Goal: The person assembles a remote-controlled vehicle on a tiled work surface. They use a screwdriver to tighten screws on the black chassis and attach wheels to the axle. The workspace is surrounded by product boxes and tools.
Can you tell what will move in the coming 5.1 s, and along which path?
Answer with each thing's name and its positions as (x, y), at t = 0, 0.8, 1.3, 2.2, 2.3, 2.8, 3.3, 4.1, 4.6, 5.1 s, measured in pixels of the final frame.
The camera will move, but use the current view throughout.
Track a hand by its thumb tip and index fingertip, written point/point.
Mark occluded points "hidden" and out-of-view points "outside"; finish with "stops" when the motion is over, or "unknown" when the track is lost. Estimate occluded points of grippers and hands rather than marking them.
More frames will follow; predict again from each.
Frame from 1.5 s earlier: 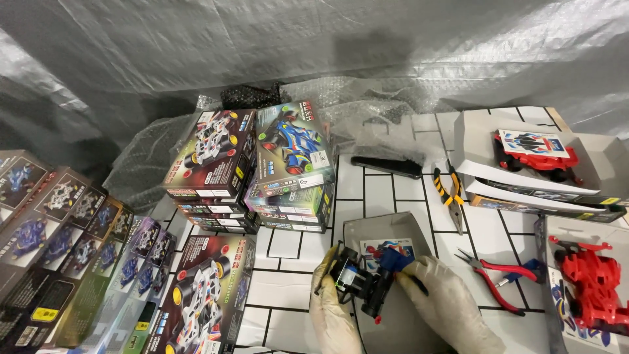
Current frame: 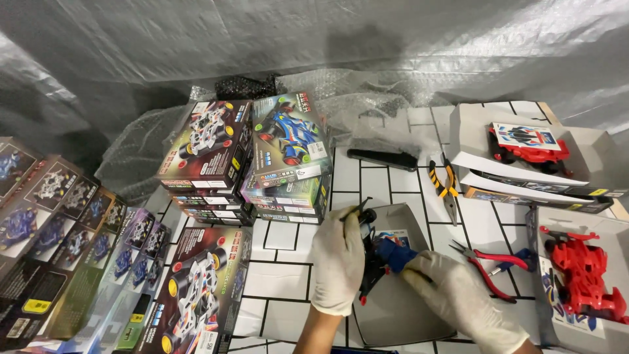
black toy car chassis: (370, 256) (369, 264) (359, 263) (364, 245) (365, 246) (371, 243) (372, 252) (372, 257) (358, 241) (353, 244)
small red roller: (363, 300) (376, 316) (354, 305) (370, 289) (372, 287) (379, 280) (396, 280) stops
left hand: (349, 214)/(361, 210) (342, 250)/(351, 229) (339, 217)/(342, 239) (335, 211)/(351, 221) (337, 211)/(351, 220) (340, 214)/(351, 207) (341, 229)/(348, 216) (345, 236)/(351, 219) (352, 239)/(349, 219) (351, 242)/(345, 222)
right hand: (404, 275)/(401, 268) (395, 266)/(396, 271) (394, 290)/(387, 284) (373, 285)/(376, 284) (372, 287)/(375, 287) (377, 293)/(387, 283) (398, 266)/(399, 243) (363, 265)/(374, 231) (364, 251)/(358, 221) (359, 254)/(356, 233)

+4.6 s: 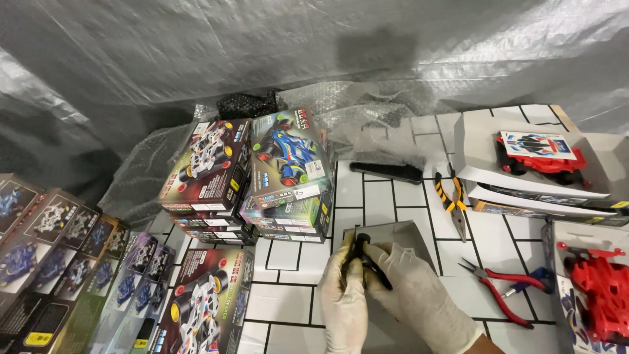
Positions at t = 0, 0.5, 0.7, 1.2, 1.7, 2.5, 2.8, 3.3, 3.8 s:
black toy car chassis: (364, 264) (359, 266) (358, 267) (362, 263) (381, 271) (379, 268) (381, 261) (385, 258) (383, 265)
left hand: (357, 263)/(353, 241) (356, 265)/(350, 244) (359, 268)/(353, 248) (357, 269)/(351, 253) (359, 279)/(348, 255) (360, 285)/(346, 260) (366, 291)/(353, 266) (363, 288)/(334, 258) (365, 287)/(351, 267)
right hand: (371, 274)/(363, 243) (365, 278)/(361, 256) (369, 278)/(367, 254) (367, 281)/(366, 257) (374, 289)/(376, 262) (377, 286)/(376, 255) (375, 285)/(375, 258) (375, 289)/(375, 263) (385, 285)/(384, 258)

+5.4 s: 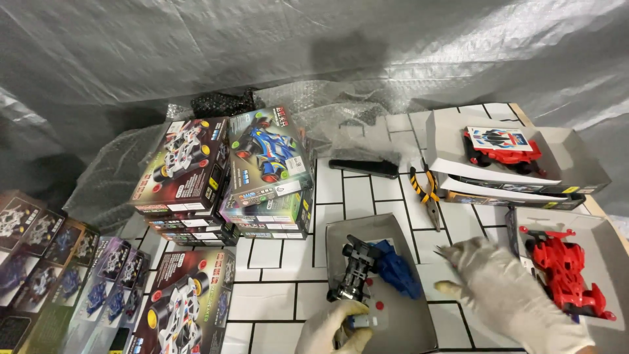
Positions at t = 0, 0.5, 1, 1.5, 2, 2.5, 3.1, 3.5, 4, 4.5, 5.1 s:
red-handled pliers: hidden (457, 265) (420, 317) (418, 315) (412, 312) (408, 322) (408, 316) (406, 316) (409, 316) (403, 316) (410, 327)
small silver motor: (361, 322) (359, 303) (372, 306) (376, 307) (370, 303) (369, 315) (365, 312) (362, 312) (365, 315) (359, 310) (367, 316)
small white gear: (374, 322) (372, 300) (387, 301) (387, 299) (377, 294) (379, 304) (375, 301) (369, 301) (372, 306) (367, 300) (374, 307)
left hand: (370, 331)/(369, 314) (372, 304)/(362, 294) (382, 310)/(375, 297) (382, 314)/(384, 289) (374, 308)/(375, 288) (377, 313)/(375, 296) (374, 313)/(371, 292) (368, 310)/(368, 294) (371, 315)/(370, 297) (368, 310)/(365, 292) (372, 316)/(371, 298)
right hand: (441, 290)/(444, 262) (466, 288)/(450, 246) (422, 339)/(407, 298) (423, 326)/(404, 299) (413, 320)/(402, 289) (421, 317)/(400, 314) (417, 320)/(395, 304) (411, 320)/(394, 299) (414, 320)/(396, 303) (410, 324)/(391, 298) (419, 317)/(399, 312)

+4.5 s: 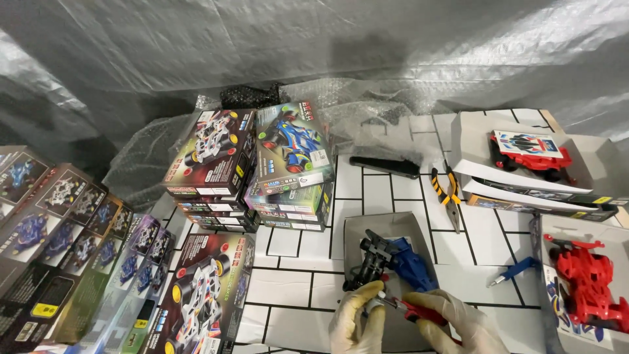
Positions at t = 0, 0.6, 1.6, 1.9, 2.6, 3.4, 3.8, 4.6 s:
red-handled pliers: (418, 312) (424, 324) (423, 318) (426, 320) (427, 322) (421, 317) (415, 324) (470, 283)
small white gear: (381, 295) (389, 301) (386, 299) (388, 301) (389, 302) (383, 299) (397, 302) (397, 302)
left hand: (382, 305)/(380, 287) (386, 310)/(386, 292) (383, 310)/(385, 291) (385, 312)/(386, 293) (386, 312)/(386, 294) (383, 309)/(377, 288) (382, 306)/(383, 287) (413, 332)/(400, 310)
right hand: (423, 322)/(405, 296) (432, 316)/(413, 310) (418, 330)/(406, 301) (422, 328)/(408, 306) (421, 327)/(404, 307) (416, 324)/(407, 295) (421, 319)/(405, 310) (461, 290)/(473, 269)

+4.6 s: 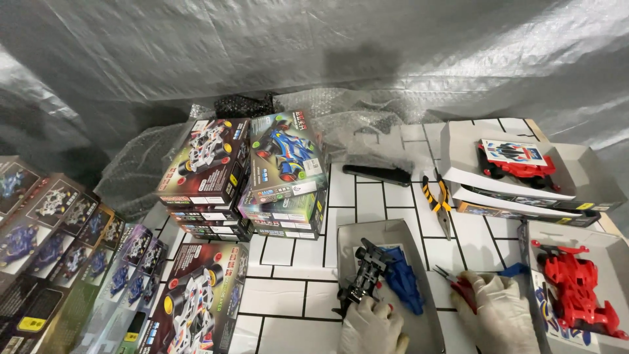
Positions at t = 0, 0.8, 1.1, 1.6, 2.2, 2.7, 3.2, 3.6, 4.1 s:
black toy car chassis: (364, 276) (370, 268) (375, 271) (375, 275) (390, 269) (382, 272) (354, 268) (356, 260) (353, 257)
red-handled pliers: (461, 288) (474, 288) stops
left hand: (406, 338)/(394, 316) (362, 284)/(350, 278) (367, 289)/(358, 269) (376, 292)/(365, 272) (389, 288)/(380, 269) (373, 286)/(370, 268) (349, 287)/(337, 266) (348, 284)/(346, 261) (362, 290)/(353, 273)
right hand: (453, 295)/(465, 274) (414, 291)/(406, 277) (376, 282)/(378, 268) (379, 288)/(375, 275) (394, 281)/(393, 266) (395, 277)/(397, 260) (400, 275)/(394, 260) (382, 283)/(376, 273) (393, 286)/(389, 256)

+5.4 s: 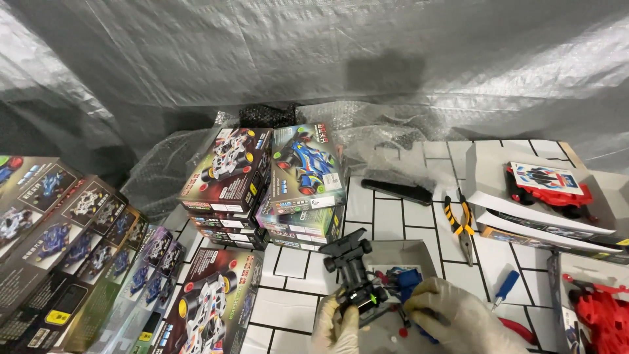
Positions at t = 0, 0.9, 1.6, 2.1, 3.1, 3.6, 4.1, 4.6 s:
black toy car chassis: (360, 278) (349, 280) (348, 276) (348, 265) (344, 270) (338, 283) (331, 283) (331, 285)
left hand: (356, 310)/(347, 290) (355, 313)/(347, 294) (352, 309)/(343, 285) (358, 296)/(344, 278) (354, 310)/(337, 293) (346, 310)/(335, 302) (342, 311)/(330, 304) (340, 318)/(329, 305)
right hand: (414, 310)/(404, 304) (360, 302)/(359, 292) (357, 298)/(352, 282) (358, 286)/(354, 277) (351, 290)/(355, 287) (360, 295)/(361, 301) (348, 300)/(349, 289) (347, 305)/(351, 294)

